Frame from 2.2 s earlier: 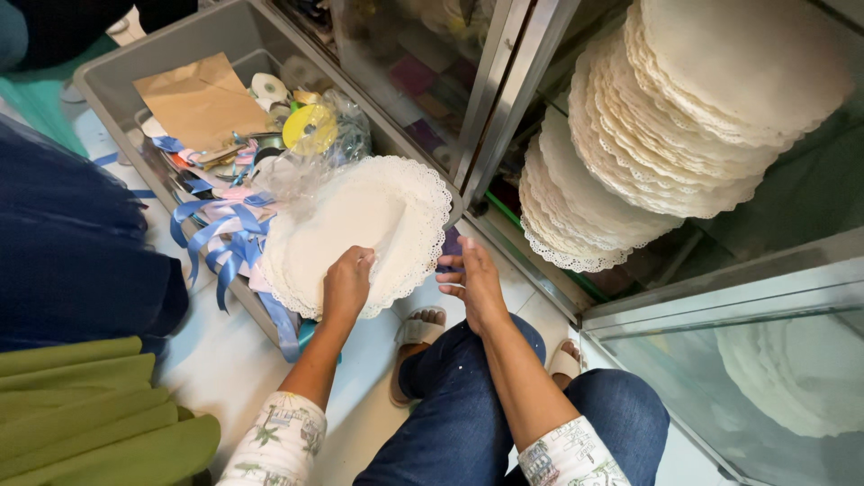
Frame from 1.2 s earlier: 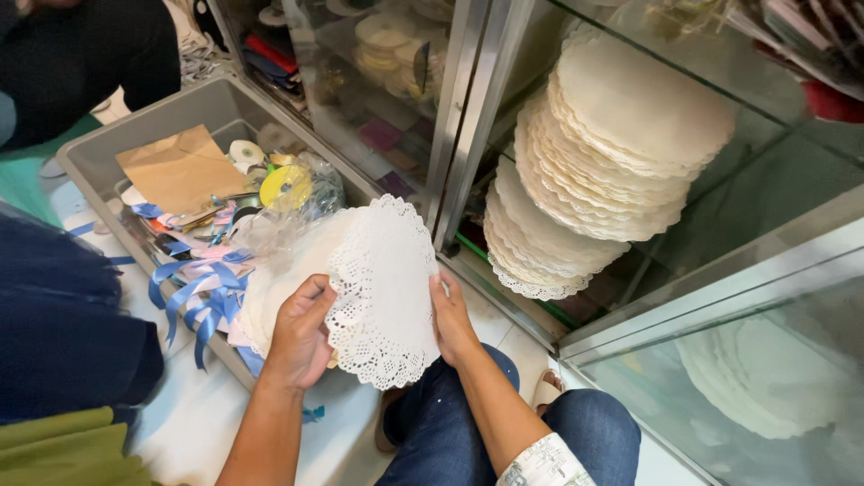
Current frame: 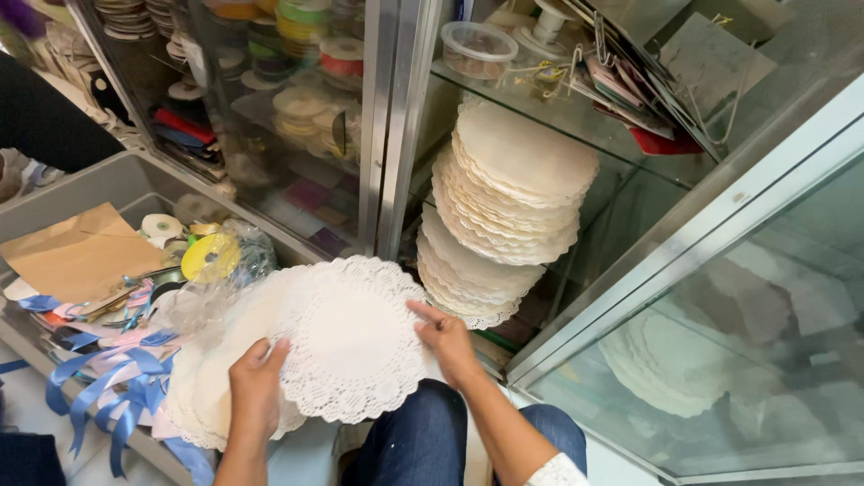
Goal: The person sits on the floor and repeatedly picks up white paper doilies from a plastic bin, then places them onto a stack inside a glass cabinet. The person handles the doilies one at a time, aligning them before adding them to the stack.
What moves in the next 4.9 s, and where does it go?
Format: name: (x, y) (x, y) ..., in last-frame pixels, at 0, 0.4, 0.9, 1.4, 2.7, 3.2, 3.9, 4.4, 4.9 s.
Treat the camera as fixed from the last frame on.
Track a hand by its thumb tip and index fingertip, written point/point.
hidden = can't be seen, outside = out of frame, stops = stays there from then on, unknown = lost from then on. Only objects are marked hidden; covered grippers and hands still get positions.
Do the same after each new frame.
white paper doily: (351, 339) (447, 234) (509, 163) (538, 131) (523, 158) stops
left hand: (285, 342)/(272, 360) (390, 246)/(361, 216) (453, 183)/(434, 148) (486, 150)/(479, 122) (472, 178)/(459, 152) (473, 178)/(470, 158) (477, 184)/(474, 163) (479, 184)/(457, 152) (442, 222)/(425, 189)
right hand: (413, 328)/(408, 303) (510, 241)/(510, 210) (568, 181)/(573, 160) (589, 154)/(603, 131) (587, 181)/(600, 171) (586, 180)/(583, 186) (513, 200)/(523, 160) (528, 190)/(518, 177) (492, 233)/(499, 195)

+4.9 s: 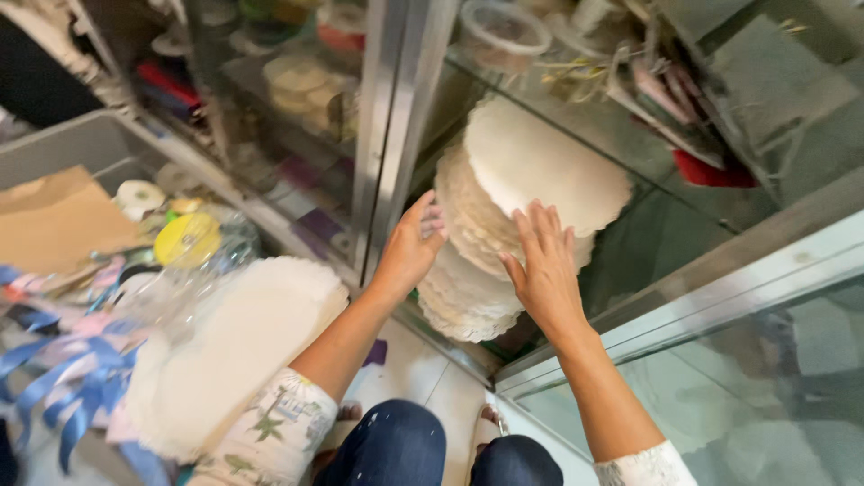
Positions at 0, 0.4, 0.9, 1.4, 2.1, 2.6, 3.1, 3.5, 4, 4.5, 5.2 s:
white paper doily: (544, 165) (559, 177) stops
white paper doily: hidden (268, 342) (268, 342) (268, 342) (268, 342) (268, 342) (270, 342) (268, 341) (231, 332) (314, 333) (301, 324)
left hand: (444, 233)/(429, 192) (261, 346)/(246, 322) (302, 393)/(288, 362) (304, 393)/(283, 364) (302, 387)/(292, 374) (295, 386)/(291, 377) (289, 389)/(289, 383) (278, 384)/(280, 380) (232, 356)/(236, 345) (228, 318)/(239, 318) (226, 314)/(216, 301)
right hand: (501, 254)/(514, 212) (374, 340)/(372, 309) (349, 366)/(354, 342) (349, 366)/(352, 343) (351, 366)/(351, 347) (349, 367)/(349, 350) (349, 367)/(348, 352) (352, 364)/(350, 350) (356, 360)/(354, 345) (351, 352)/(373, 328) (365, 347)/(364, 343)

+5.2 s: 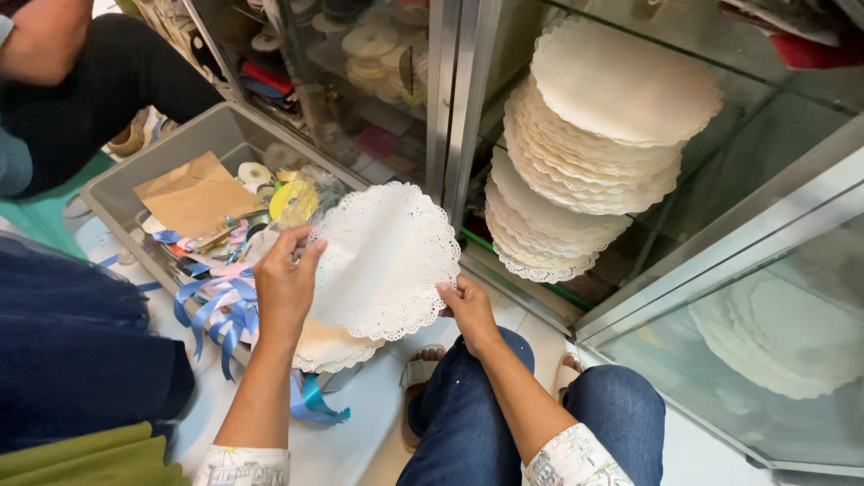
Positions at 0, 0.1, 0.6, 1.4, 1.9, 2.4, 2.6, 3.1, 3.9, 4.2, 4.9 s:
white paper doily: (382, 262) (374, 261) (361, 277) (357, 282) (357, 282) (357, 282) (357, 282) (357, 281) (524, 177) (594, 126) (647, 64)
left hand: (321, 241)/(313, 231) (306, 237)/(300, 230) (373, 305)/(376, 301) (365, 336)/(371, 333) (402, 344)/(395, 334) (394, 338)/(391, 329) (393, 336)/(391, 321) (341, 304)/(361, 278) (452, 163)/(458, 126) (527, 113)/(526, 77) (573, 65)/(569, 37)
right hand: (439, 285)/(438, 282) (442, 286)/(440, 281) (439, 288)/(439, 279) (436, 294)/(434, 285) (435, 295)/(431, 289) (433, 298)/(427, 292) (432, 298)/(426, 293) (433, 300)/(428, 292) (589, 214)/(646, 167) (665, 154)/(672, 127) (730, 87)/(735, 68)

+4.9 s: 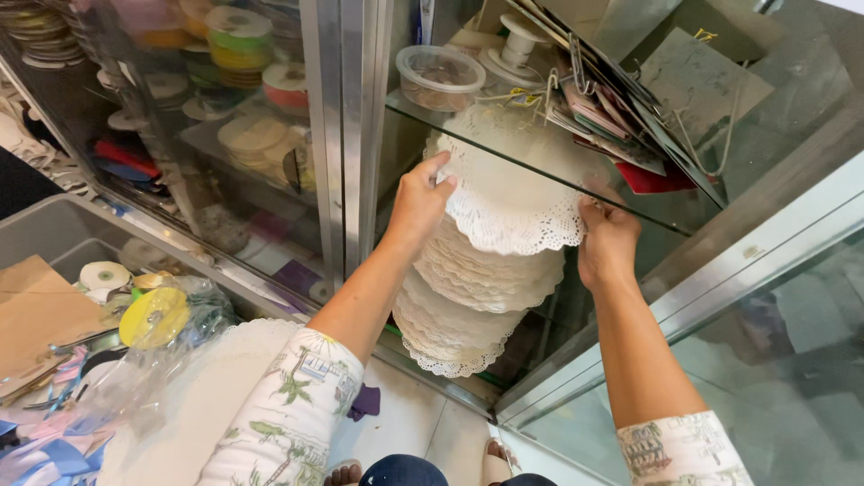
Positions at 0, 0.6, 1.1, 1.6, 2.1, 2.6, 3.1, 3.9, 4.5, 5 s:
white paper doily: (520, 180) (506, 175) (503, 188) (505, 213) stops
left hand: (454, 180)/(448, 153) (445, 180)/(435, 155) (436, 194)/(429, 173) (416, 229)/(404, 187) (248, 420)/(237, 396) (238, 483)/(242, 462) outside/(266, 462) outside/(267, 467) outside/(261, 469) outside/(262, 474)
right hand: (589, 200)/(591, 183) (602, 186)/(612, 185) (575, 224)/(585, 204) (568, 252)/(571, 238) (363, 387)/(362, 368) (356, 410)/(355, 395) (350, 416)/(345, 407) stops

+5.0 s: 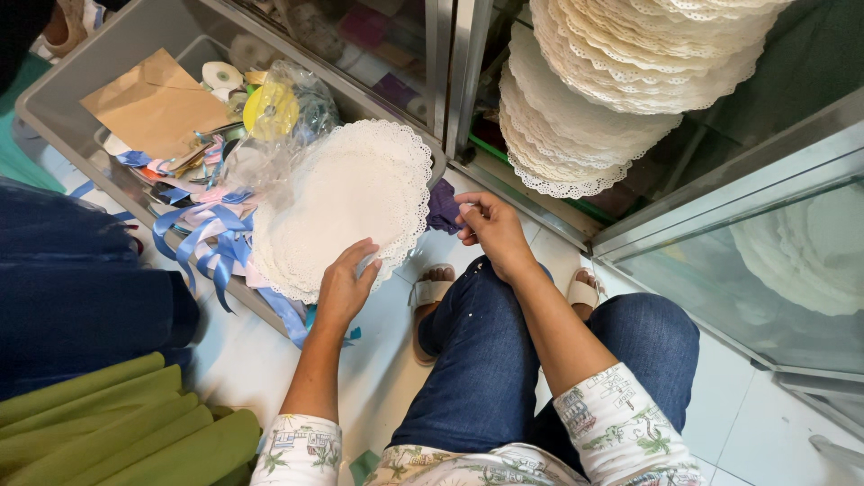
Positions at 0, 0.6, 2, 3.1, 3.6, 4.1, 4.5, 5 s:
white paper doily: (355, 200) (355, 202) (538, 63) outside outside outside stops
left hand: (377, 262)/(378, 247) (373, 250)/(373, 246) (428, 48)/(423, 30) outside (405, 93)/(407, 70) (371, 250)/(371, 230) (386, 265)/(376, 237) (386, 252)/(375, 238)
right hand: (462, 207)/(456, 200) (464, 207)/(457, 199) (639, 101)/(661, 45) outside outside (475, 176)/(475, 155) (453, 213)/(449, 199) (456, 213)/(451, 202)

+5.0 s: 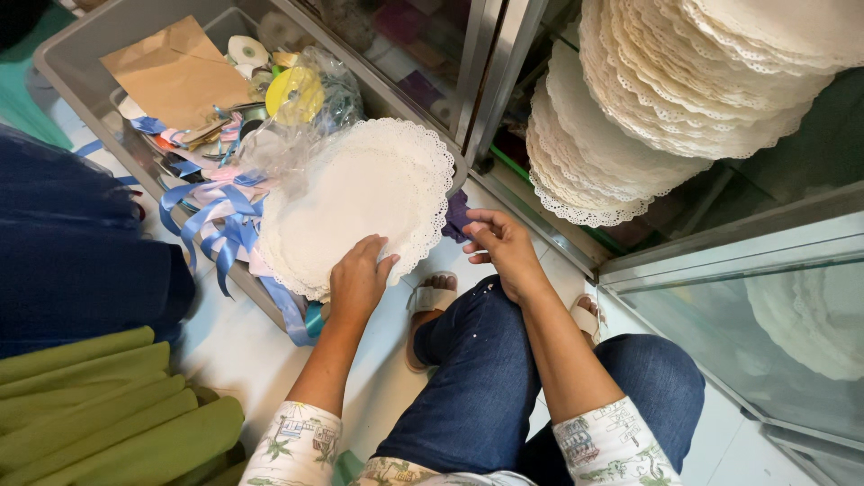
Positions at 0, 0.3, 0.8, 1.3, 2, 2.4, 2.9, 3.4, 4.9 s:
white paper doily: (370, 198) (369, 199) (372, 196) (420, 170) (454, 194) (625, 103) outside outside outside
left hand: (395, 256)/(385, 240) (379, 245)/(378, 240) (350, 204)/(355, 200) (314, 151)/(325, 145) (347, 156)/(344, 140) (494, 58)/(491, 17) outside outside (473, 121)/(472, 99)
right hand: (472, 227)/(467, 214) (473, 225)/(469, 214) (475, 226)/(472, 214) (465, 224)/(481, 200) (510, 214)/(538, 176) (697, 142)/(761, 63) (858, 42)/outside outside (692, 141)/(704, 114)

